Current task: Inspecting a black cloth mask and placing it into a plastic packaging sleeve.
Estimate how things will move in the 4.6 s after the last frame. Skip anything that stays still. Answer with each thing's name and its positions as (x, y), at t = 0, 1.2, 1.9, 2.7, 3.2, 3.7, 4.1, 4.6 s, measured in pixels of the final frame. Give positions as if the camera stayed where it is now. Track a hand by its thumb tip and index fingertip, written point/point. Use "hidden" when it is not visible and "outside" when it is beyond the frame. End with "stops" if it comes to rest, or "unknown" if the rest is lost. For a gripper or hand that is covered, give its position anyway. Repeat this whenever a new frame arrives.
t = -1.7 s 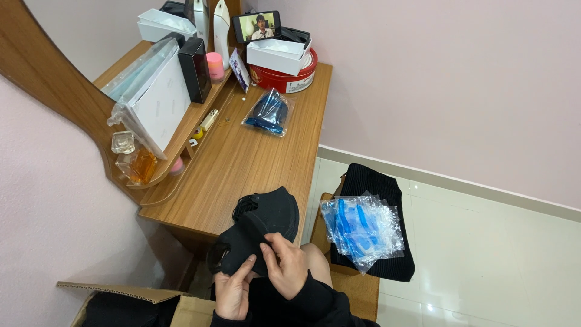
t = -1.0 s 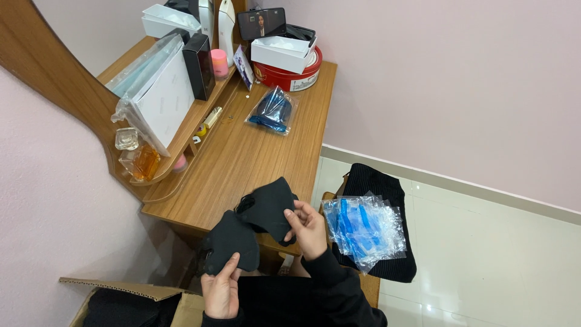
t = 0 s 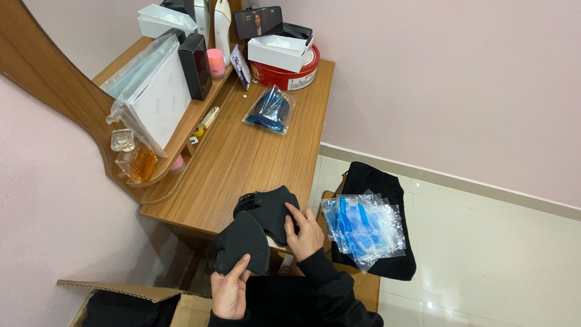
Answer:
black cloth mask: (241, 243) (246, 243) (246, 242) (243, 236) (270, 211) (271, 211) (272, 211) (274, 208)
black cloth mask: hidden hidden hidden hidden (231, 244) (240, 244) (243, 243) (245, 243)
left hand: (247, 257)/(242, 252) (252, 258)/(248, 255) (253, 257)/(246, 247) (249, 258)/(243, 250) (235, 259)/(226, 250) (245, 259)/(239, 251) (248, 257)/(243, 249) (251, 258)/(245, 249)
right hand: (288, 217)/(286, 204) (288, 217)/(287, 203) (265, 241)/(267, 222) (268, 244)/(264, 241) (290, 209)/(291, 203) (289, 212)/(293, 199) (288, 213)/(282, 203) (288, 214)/(282, 204)

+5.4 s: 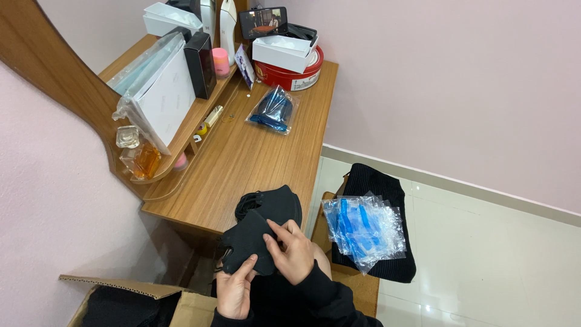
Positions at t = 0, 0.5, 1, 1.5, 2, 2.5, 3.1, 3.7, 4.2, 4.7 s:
black cloth mask: (248, 241) (250, 235) (238, 235) (269, 210) (271, 210) (274, 210) stops
black cloth mask: hidden hidden hidden (224, 242) (238, 240) (244, 240) (248, 241) (246, 242) (249, 236) (245, 234)
left hand: (254, 256)/(246, 242) (254, 257)/(249, 249) (243, 255)/(236, 245) (228, 258)/(213, 247) (243, 256)/(233, 246) (248, 256)/(238, 245) (251, 256)/(240, 245) (251, 256)/(242, 243) (254, 256)/(246, 242) (249, 259)/(241, 246)
right hand: (267, 236)/(269, 220) (260, 249)/(260, 242) (260, 243)/(254, 240) (284, 211)/(289, 198) (288, 213)/(291, 197) (286, 215)/(287, 200) (286, 215)/(287, 200) (265, 235)/(268, 218) (263, 243)/(263, 240) (261, 243)/(257, 242)

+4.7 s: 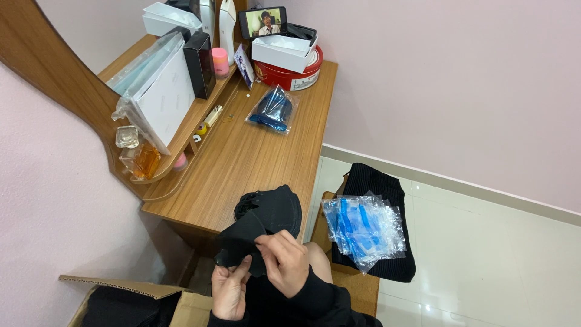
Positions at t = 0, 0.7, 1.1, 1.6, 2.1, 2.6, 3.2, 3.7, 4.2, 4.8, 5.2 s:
black cloth mask: (244, 233) (268, 209) (269, 210) (270, 209) (273, 207) (273, 207) (273, 207) hidden hidden hidden hidden
black cloth mask: hidden (228, 242) (235, 241) (239, 240) (244, 240) (245, 241) (245, 236) (272, 211) (271, 211) hidden hidden
left hand: (249, 258)/(241, 245) (233, 257)/(216, 270) (239, 256)/(215, 276) (243, 255)/(220, 273) (248, 255)/(231, 276) (250, 256)/(230, 278) (244, 263)/(226, 247) (258, 254)/(252, 231) (274, 248)/(264, 227) (256, 235)/(239, 217) (272, 229)/(267, 191)
right hand: (261, 243)/(257, 242) (286, 210)/(289, 198) (287, 212)/(293, 195) (286, 213)/(286, 202) (286, 214)/(286, 202) (270, 230)/(272, 220) (259, 235)/(261, 229) (285, 210)/(300, 194) (276, 216)/(305, 190) (277, 217)/(290, 187) (277, 230)/(284, 209)

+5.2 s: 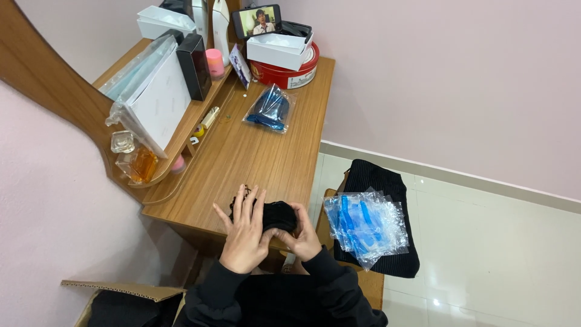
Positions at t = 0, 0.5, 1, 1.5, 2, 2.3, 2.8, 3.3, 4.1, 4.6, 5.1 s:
stack of black cloth masks: (271, 216) (272, 222) (271, 216) (275, 209) (269, 234) (264, 237) (263, 239) (265, 239) (222, 237) (237, 214) (234, 216)
clear plastic sleeve with blue print: hidden hidden hidden hidden (363, 218) (363, 218) (363, 218) (360, 222) (287, 209) (277, 217) (272, 218)
clear plastic sleeve with blue print: hidden hidden hidden hidden hidden hidden hidden hidden (326, 211) (353, 229) (353, 229)
left hand: (270, 228)/(263, 190) (278, 231)/(280, 207) (285, 224)/(284, 199) (281, 220)/(249, 189) (267, 234)/(268, 226) (261, 236)/(263, 228) (260, 236)/(260, 230) (262, 236)/(262, 228) (212, 237)/(210, 226) (231, 212)/(234, 204) (227, 214)/(229, 208)
right hand: (275, 229)/(282, 207) (275, 234)/(280, 209) (281, 224)/(285, 210) (283, 223)/(289, 208) (271, 241)/(275, 222) (323, 217)/(324, 213) (341, 231)/(349, 224) (370, 224)/(367, 221) (260, 243)/(257, 230) (258, 262)/(252, 260) (284, 260)/(313, 218)

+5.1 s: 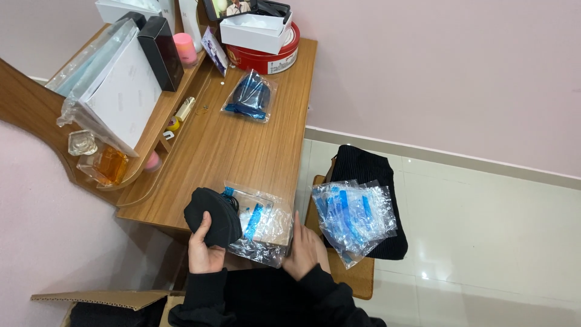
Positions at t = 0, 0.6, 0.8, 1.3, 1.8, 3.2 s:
stack of black cloth masks: (213, 216) (210, 215) (207, 214) (201, 208) (261, 234) (295, 222)
clear plastic sleeve with blue print: (256, 218) (256, 218) (256, 218) (256, 218) (256, 218) (224, 213)
clear plastic sleeve with blue print: (340, 221) (340, 221) (337, 209) (346, 209) (345, 214) (345, 214)
left hand: (206, 214)/(209, 207) (202, 214)/(205, 207) (199, 213)/(200, 206) (197, 201)/(190, 204) (258, 235)/(263, 220) (241, 225)/(241, 222)
right hand: (271, 255)/(299, 212) (315, 233)/(307, 213) (344, 212)/(340, 206) (358, 218)/(378, 212) (262, 260)/(267, 212) (297, 227)/(302, 214)

